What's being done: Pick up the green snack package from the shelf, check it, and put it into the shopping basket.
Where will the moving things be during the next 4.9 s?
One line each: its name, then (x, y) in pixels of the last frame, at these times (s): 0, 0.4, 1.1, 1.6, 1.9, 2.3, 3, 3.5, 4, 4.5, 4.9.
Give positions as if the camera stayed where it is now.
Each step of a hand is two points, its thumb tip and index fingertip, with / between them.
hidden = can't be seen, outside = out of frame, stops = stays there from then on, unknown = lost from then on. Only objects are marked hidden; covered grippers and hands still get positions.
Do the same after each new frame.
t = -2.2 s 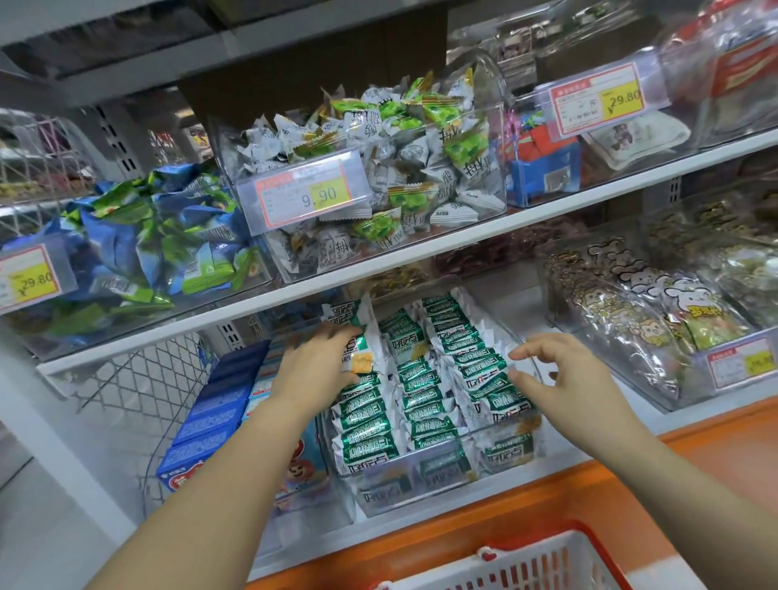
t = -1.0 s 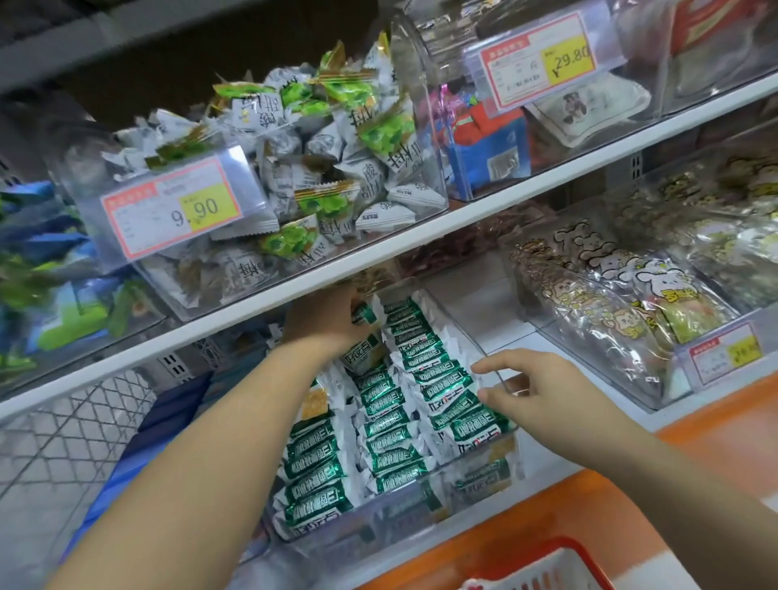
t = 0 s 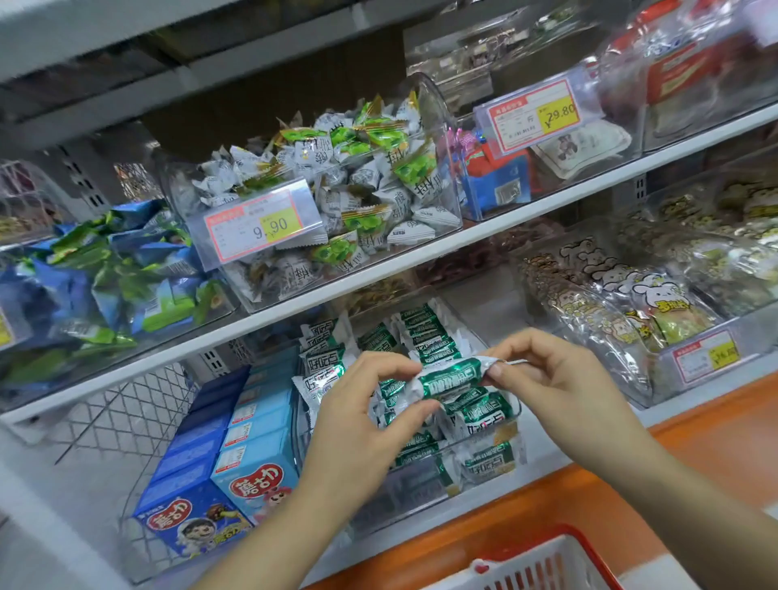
green and white cracker packet: (450, 377) (432, 386) (462, 386) (449, 369) (450, 382) (451, 376) (374, 393) (333, 403) (326, 404) stops
green and white cracker packet: (377, 338) (377, 338) (377, 338) (377, 338) (377, 338) (377, 338) (377, 338) (377, 338) (377, 338) (382, 322) (405, 319)
left hand: (442, 398)/(431, 367) (399, 356)/(408, 362) (425, 396)/(423, 394) (405, 376)/(421, 373) (436, 396)/(435, 384) (436, 385)/(440, 369) (367, 404)/(368, 362) (322, 401)/(323, 369) (389, 335)/(392, 317) (378, 329)/(376, 323) (399, 328)/(410, 309)
right hand: (485, 367)/(485, 369) (469, 368)/(472, 376) (494, 370)/(518, 390) (495, 335)/(490, 363) (469, 391)/(487, 372) (468, 370)/(473, 324) (435, 397)/(426, 382) (480, 363)/(476, 352) (455, 343)/(451, 325) (454, 340)/(449, 325) (435, 334)/(430, 297)

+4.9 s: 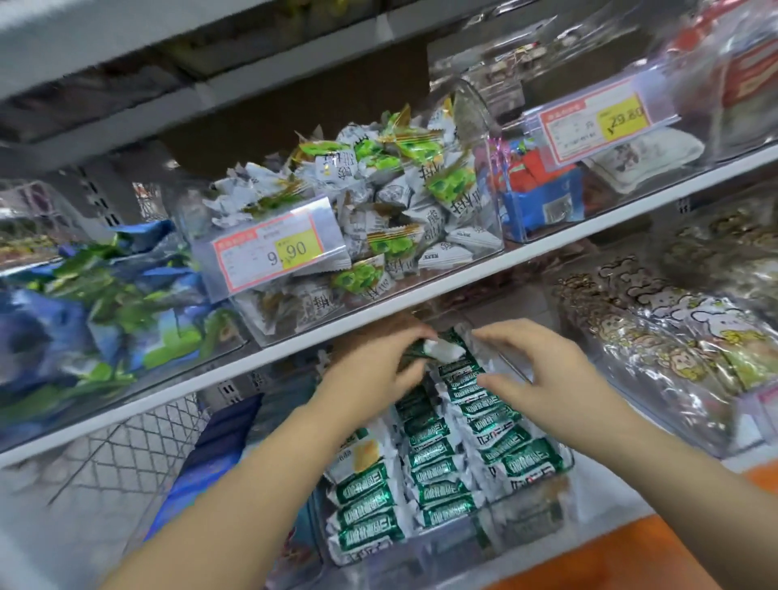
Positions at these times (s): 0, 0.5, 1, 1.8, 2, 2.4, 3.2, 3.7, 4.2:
green and white cracker packet: (434, 350) (496, 475) (538, 467) (517, 471) (523, 487) (504, 465) (507, 490) (512, 478) (465, 362)
left hand: (427, 361)/(440, 339) (529, 501)/(523, 421) (477, 467)/(499, 478) (473, 493)/(466, 468) (478, 511)/(470, 494) (455, 486)/(453, 474) (447, 492)/(445, 454) (461, 508)/(496, 505) (469, 381)/(458, 350)
right hand: (472, 371)/(464, 327) (552, 474)/(558, 487) (575, 451)/(576, 463) (558, 458)/(574, 490) (555, 468)/(579, 487) (564, 443)/(563, 465) (545, 482)/(558, 495) (555, 475)/(553, 489) (520, 364)/(509, 336)

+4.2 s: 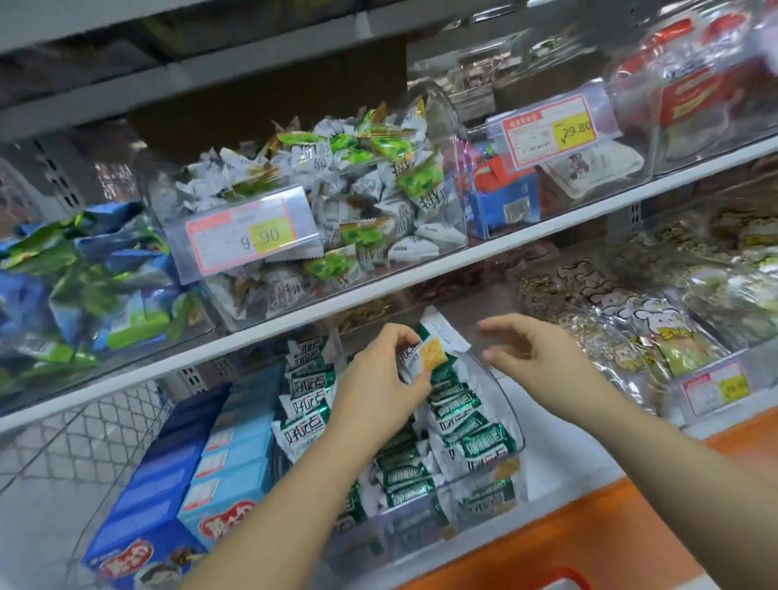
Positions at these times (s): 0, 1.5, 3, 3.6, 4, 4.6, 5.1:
green and white cracker packet: (429, 349) (412, 321) stops
green and white cracker packet: hidden (364, 361) (482, 415) (461, 398) (476, 409) (465, 406) (464, 453)
left hand: (433, 367)/(424, 338) (371, 354)/(371, 344) (462, 440)/(433, 415) (408, 369)/(426, 401) (430, 438)/(434, 407) (410, 429)/(414, 420) (414, 438)/(403, 406)
right hand: (480, 352)/(471, 326) (460, 348)/(460, 341) (556, 451)/(548, 422) (512, 400)/(517, 430) (523, 401)/(526, 408) (515, 401)/(522, 419) (494, 437)/(496, 404)

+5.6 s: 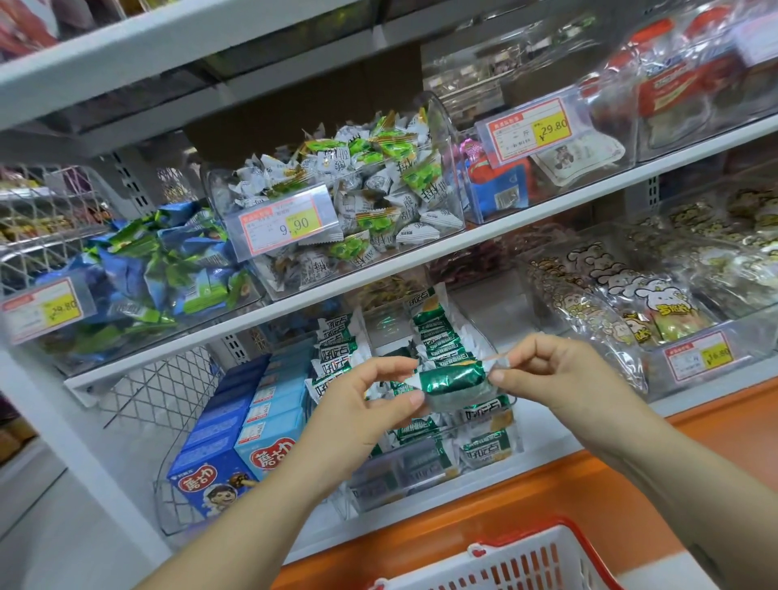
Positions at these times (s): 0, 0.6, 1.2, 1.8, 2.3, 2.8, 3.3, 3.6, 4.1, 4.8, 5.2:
green and white cracker packet: (453, 378) (449, 368) (431, 308) (437, 314) stops
green and white cracker packet: hidden hidden hidden (423, 430) (422, 419) (422, 408) (421, 397) (450, 398) (468, 361) (470, 375) (494, 377)
left hand: (420, 395)/(421, 366) (438, 396)/(431, 376) (429, 317)/(411, 309) (435, 337)/(433, 317) (448, 425)/(451, 425) (449, 437)/(449, 438) (407, 372)/(413, 375) (448, 368)/(463, 366) (443, 381)/(440, 361) (422, 355)/(427, 361) (463, 390)/(462, 366)
right hand: (486, 375)/(499, 374) (472, 379)/(480, 367) (493, 359)/(493, 338) (486, 371)/(475, 354) (479, 428)/(451, 379) (481, 428)/(455, 379) (464, 425)/(452, 370) (455, 404)/(453, 383) (492, 382)/(479, 350) (507, 336)/(510, 353) (518, 347)/(504, 356)

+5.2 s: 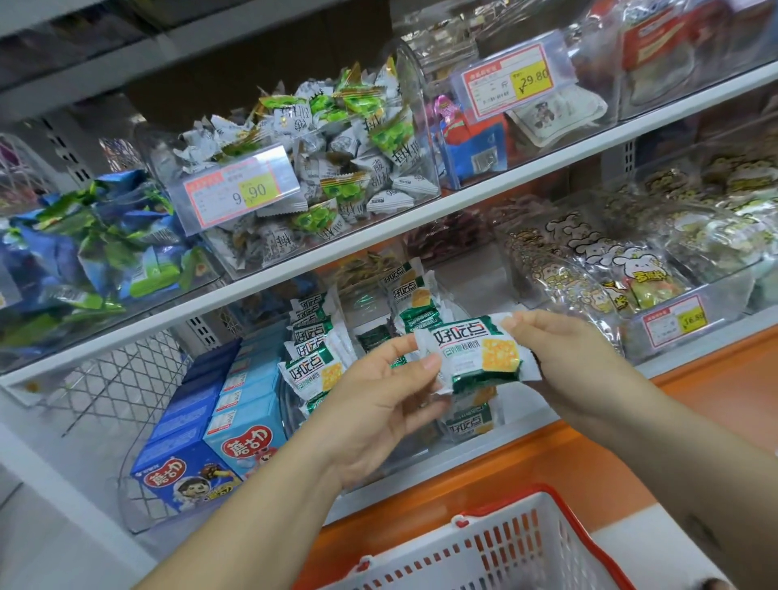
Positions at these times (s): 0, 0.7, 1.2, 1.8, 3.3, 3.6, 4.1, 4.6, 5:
green and white cracker packet: (474, 352) (442, 345) (444, 356) (445, 342) (419, 305) stops
green and white cracker packet: hidden hidden hidden hidden (396, 406) (397, 407) (393, 361) (424, 352) (422, 391)
left hand: (442, 368)/(442, 341) (405, 359)/(407, 333) (401, 345)/(411, 351) (390, 320)/(414, 346) (410, 379)/(407, 379) (413, 393)/(409, 386) (381, 331)/(380, 338) (406, 330)/(402, 336) (446, 406)/(432, 368)
right hand: (499, 320)/(484, 330) (486, 337)/(463, 312) (477, 331)/(466, 340) (481, 316)/(475, 335) (467, 348)/(457, 333) (461, 366)/(451, 345) (454, 409)/(436, 362) (445, 338)/(446, 302) (446, 388)/(458, 391)

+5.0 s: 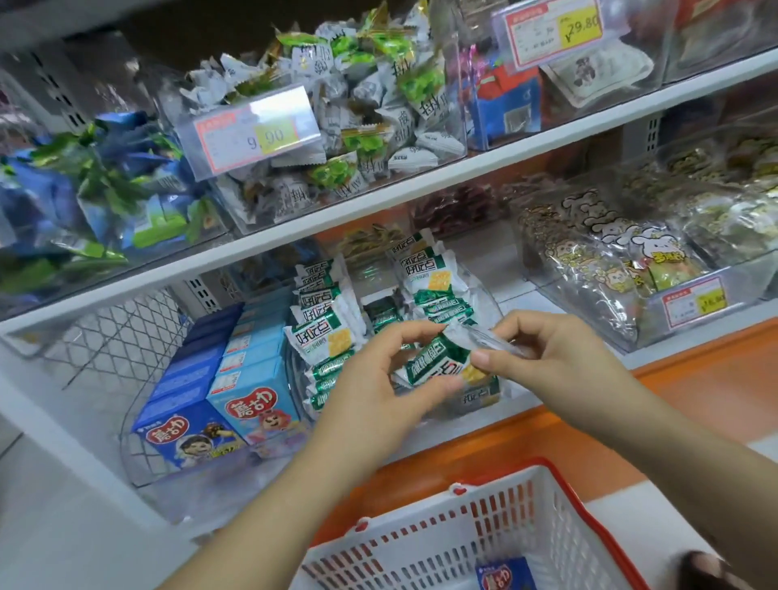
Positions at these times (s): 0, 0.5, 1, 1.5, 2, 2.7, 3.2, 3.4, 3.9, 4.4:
green and white cracker packet: (445, 358) (440, 559) outside outside outside hidden hidden hidden hidden hidden
green and white cracker packet: (400, 375) (400, 375) (400, 375) (400, 375) (401, 376) (403, 379) (402, 320) (455, 347) (484, 338) (460, 322)
left hand: (465, 376)/(454, 335) (442, 558)/(438, 529) outside (441, 528)/(456, 510) (418, 355)/(427, 345) (414, 373)/(415, 360) (387, 316)/(388, 310) (438, 352)/(450, 340) (443, 354)/(440, 358) (420, 331)/(430, 329)
right hand: (466, 357)/(479, 361) (559, 553)/(543, 498) (568, 582)/(554, 526) (529, 533)/(513, 483) (493, 392)/(482, 337) (489, 394)/(474, 350) (483, 373)/(474, 323) (460, 353)/(457, 300) (505, 320)/(498, 317) (509, 317)/(484, 333)

